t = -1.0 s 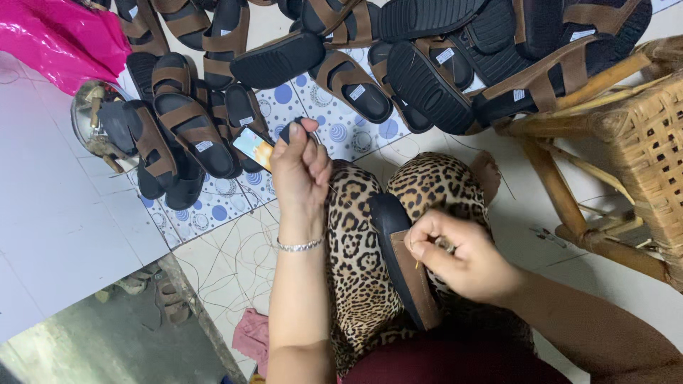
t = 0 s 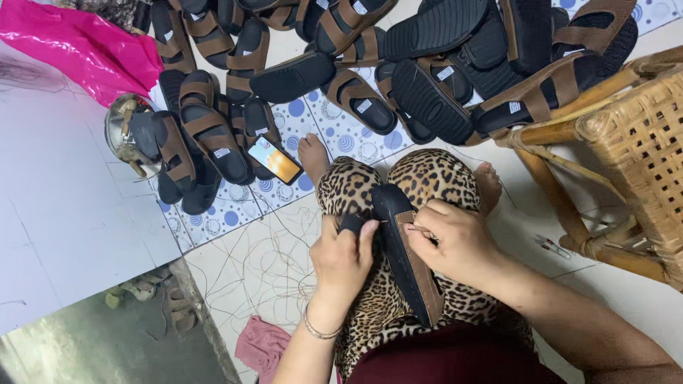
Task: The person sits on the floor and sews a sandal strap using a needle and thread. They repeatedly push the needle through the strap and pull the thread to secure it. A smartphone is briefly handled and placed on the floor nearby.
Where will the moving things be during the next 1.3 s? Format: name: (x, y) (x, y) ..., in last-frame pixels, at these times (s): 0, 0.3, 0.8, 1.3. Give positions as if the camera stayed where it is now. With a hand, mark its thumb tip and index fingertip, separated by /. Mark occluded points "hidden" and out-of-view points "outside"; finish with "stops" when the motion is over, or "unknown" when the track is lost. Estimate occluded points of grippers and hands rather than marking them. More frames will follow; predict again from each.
black sandal with brown straps: (408, 254) (408, 252) (407, 250) (397, 241)
needle and thread: (406, 225) (405, 221) (410, 205) (410, 205)
left hand: (373, 228)/(356, 248) (361, 221)/(357, 224) (446, 322)/(380, 253) (417, 313)/(390, 289)

